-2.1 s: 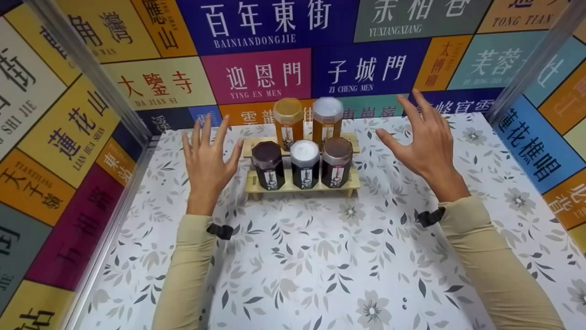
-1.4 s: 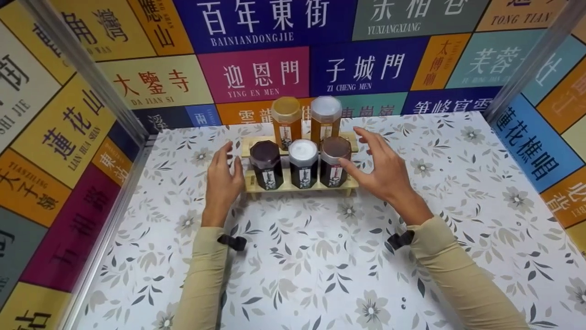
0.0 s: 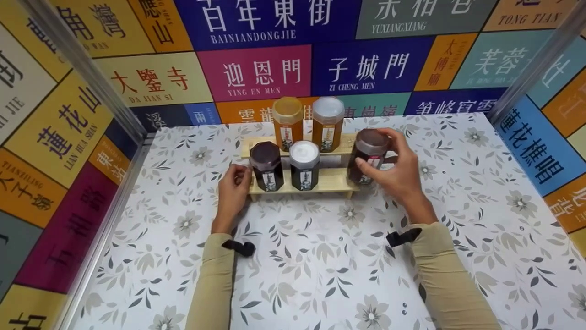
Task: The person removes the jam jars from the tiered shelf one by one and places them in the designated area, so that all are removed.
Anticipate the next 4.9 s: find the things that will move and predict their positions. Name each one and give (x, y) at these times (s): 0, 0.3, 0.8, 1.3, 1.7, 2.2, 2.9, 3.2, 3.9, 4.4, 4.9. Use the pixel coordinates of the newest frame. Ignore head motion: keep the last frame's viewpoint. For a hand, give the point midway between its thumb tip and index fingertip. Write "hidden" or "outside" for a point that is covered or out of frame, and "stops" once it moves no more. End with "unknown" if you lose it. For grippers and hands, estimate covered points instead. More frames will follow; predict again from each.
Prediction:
dark red jam jar with brownish lid: (367, 157) (379, 153) (375, 152) (370, 143) stops
dark jam jar with white lid: (304, 166) (304, 166) (304, 166) (304, 166) (304, 166) (304, 166) (305, 166) (309, 169) (360, 166) (394, 161) (400, 151)
right hand: (375, 143) (385, 139) (381, 144) (377, 135) (385, 131) (342, 145) (312, 158) (318, 160) (370, 156) (404, 150) (410, 143)

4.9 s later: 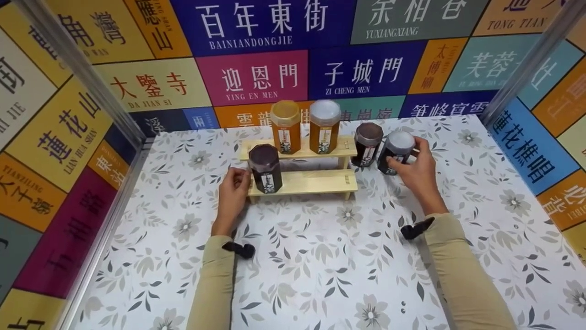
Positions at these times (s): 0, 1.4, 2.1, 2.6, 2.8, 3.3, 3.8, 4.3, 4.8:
dark purple jam jar with dark lid: (266, 169) (266, 169) (266, 169) (266, 168) (272, 170) (306, 174) (356, 168) (392, 162) (411, 164)
right hand: (405, 145) (341, 146) (278, 157) (273, 160) (277, 162) (311, 165) (362, 159) (400, 152) (421, 151)

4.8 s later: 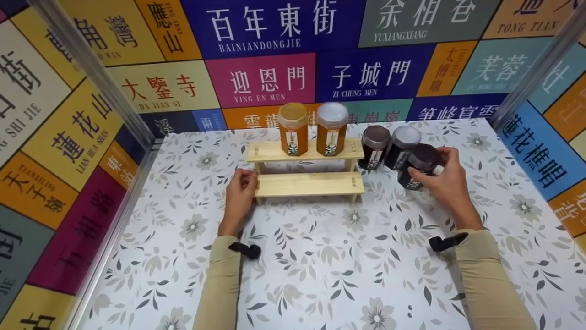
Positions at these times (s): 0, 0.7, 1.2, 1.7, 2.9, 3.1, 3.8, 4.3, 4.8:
dark purple jam jar with dark lid: (418, 167) (430, 148) stops
orange jam jar with white lid: (331, 128) (331, 128) (331, 128) (331, 128) (338, 137) (350, 139) (395, 151) (388, 170) (389, 169)
right hand: (429, 154) (440, 138) (442, 137) (408, 121) (347, 129) (359, 131) (405, 143) (397, 161) (400, 160)

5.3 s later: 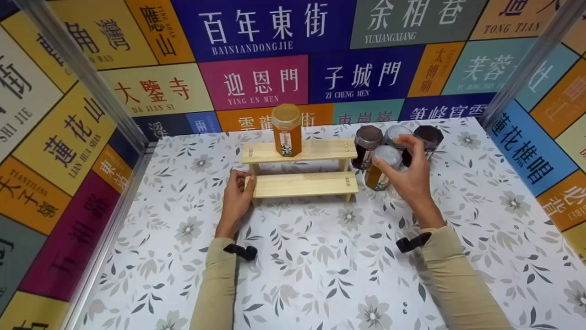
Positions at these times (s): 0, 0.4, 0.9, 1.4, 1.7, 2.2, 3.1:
orange jam jar with yellow lid: (287, 130) (287, 130) (287, 130) (288, 132) (296, 137) (330, 132) (426, 134)
right hand: (392, 144) (343, 140) (298, 128) (294, 129) (301, 134) (335, 130) (430, 129)

